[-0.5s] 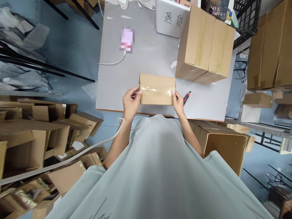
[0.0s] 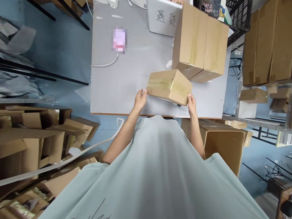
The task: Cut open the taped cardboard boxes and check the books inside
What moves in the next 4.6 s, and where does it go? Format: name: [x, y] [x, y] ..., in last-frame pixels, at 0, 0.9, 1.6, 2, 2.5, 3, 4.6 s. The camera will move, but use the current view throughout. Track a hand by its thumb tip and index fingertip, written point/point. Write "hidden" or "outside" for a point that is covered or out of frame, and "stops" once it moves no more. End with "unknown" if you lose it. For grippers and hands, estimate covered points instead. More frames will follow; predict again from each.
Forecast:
small taped cardboard box: [169, 87] [148, 95] [167, 94] [164, 93] [152, 94] [164, 96] [157, 95]
pair of taped cardboard boxes: [200, 44] [200, 44] [200, 44] [200, 44] [200, 44] [200, 44] [199, 56]
left hand: [149, 88]/[148, 90] [129, 98]/[128, 97] [148, 94]/[144, 91] [154, 96]/[151, 92] [140, 99]/[137, 94] [145, 97]/[144, 93] [191, 67]/[181, 64]
right hand: [190, 93]/[185, 92] [170, 94]/[164, 94] [188, 98]/[187, 98] [178, 94]/[180, 85] [167, 96]/[168, 87] [187, 97]/[187, 94] [216, 77]/[214, 77]

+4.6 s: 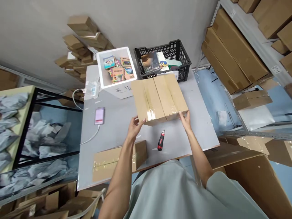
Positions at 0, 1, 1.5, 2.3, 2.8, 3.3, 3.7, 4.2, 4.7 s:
small taped cardboard box: [116, 162] [116, 162] [109, 167] [118, 162] [120, 161] [116, 164] [118, 162] stops
pair of taped cardboard boxes: [160, 99] [174, 85] stops
red and black utility knife: [161, 141] [161, 141] [148, 153] [85, 181] [87, 181] [118, 170] [135, 161] stops
left hand: [147, 118]/[141, 116] [104, 153]/[91, 153] [106, 168]/[101, 152] [108, 174]/[112, 151] [109, 173]/[115, 153] [105, 174]/[114, 153] unknown
right hand: [180, 112]/[184, 108] [160, 138]/[170, 129] [156, 143]/[159, 140] [107, 169]/[117, 163] [108, 167]/[115, 162] [134, 158]/[139, 155] [144, 152]/[147, 152] [140, 157]/[146, 153] unknown

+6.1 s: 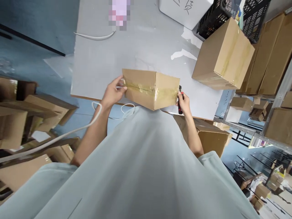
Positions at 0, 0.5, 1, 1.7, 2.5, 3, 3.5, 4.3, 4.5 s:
small taped cardboard box: [151, 89] [173, 96] [171, 96] [172, 95] [172, 97] [172, 97] [175, 94] stops
red and black utility knife: [180, 100] [191, 98] [177, 100] [162, 100] [162, 103] [163, 114] [196, 108] [190, 101] [189, 100]
left hand: [132, 85]/[125, 76] [157, 87]/[158, 81] [162, 87]/[164, 81] [163, 88]/[164, 82] [163, 90]/[164, 85] [162, 88]/[164, 83] [187, 99]/[189, 92] [187, 97]/[184, 93] [187, 97]/[185, 93]
right hand: [179, 90]/[179, 97] [190, 98]/[188, 98] [176, 101]/[175, 98] [160, 103]/[162, 101] [162, 107]/[162, 106] [162, 117]/[163, 114] [195, 108]/[192, 106] [190, 102]/[187, 98] [189, 102]/[186, 98]

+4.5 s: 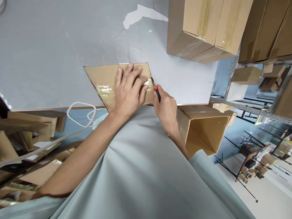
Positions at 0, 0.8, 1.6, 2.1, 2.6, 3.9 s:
small taped cardboard box: [121, 85] [121, 85] [123, 89] [113, 89] [97, 88] [119, 87]
red and black utility knife: [156, 89] [156, 88] [157, 99] [160, 109] [150, 92] [103, 91]
left hand: [148, 86]/[149, 80] [147, 86]/[151, 78] [151, 93]/[155, 83] [140, 94]/[143, 82] [62, 99]/[77, 83] [99, 97]/[97, 82]
right hand: [155, 92]/[154, 86] [148, 91]/[158, 85] [157, 103]/[157, 100] [157, 111]/[155, 107] [148, 85]/[145, 87] [109, 96]/[104, 91]

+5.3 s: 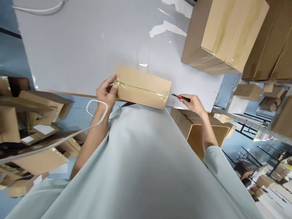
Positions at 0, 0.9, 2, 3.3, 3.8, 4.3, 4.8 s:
small taped cardboard box: [143, 88] [154, 81] [147, 80] [145, 79] stops
red and black utility knife: [182, 98] [175, 81] [127, 85] [175, 97] [170, 91] [169, 88] [169, 93]
left hand: [119, 84]/[117, 76] [131, 73]/[133, 64] [132, 70]/[135, 65] [165, 85]/[167, 80] [166, 87]/[168, 83] stops
right hand: [180, 98]/[178, 98] [176, 82]/[178, 74] [132, 92]/[138, 84] [173, 99]/[176, 92] [169, 94]/[170, 85] [167, 92]/[171, 84] unknown

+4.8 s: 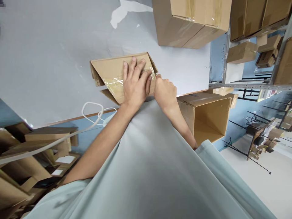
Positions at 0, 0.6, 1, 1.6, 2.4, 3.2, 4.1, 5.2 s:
small taped cardboard box: [123, 78] [128, 83] [123, 75] [129, 83] [107, 89] [112, 73] [121, 80] [122, 84]
red and black utility knife: [157, 83] [160, 90] [162, 91] [173, 91] [171, 81] stops
left hand: [152, 77]/[154, 74] [157, 83]/[154, 77] [148, 77]/[146, 70] [127, 80]/[107, 63] [73, 84]/[41, 67] [73, 76]/[87, 75] [114, 101]/[120, 104] [137, 86]/[133, 80]

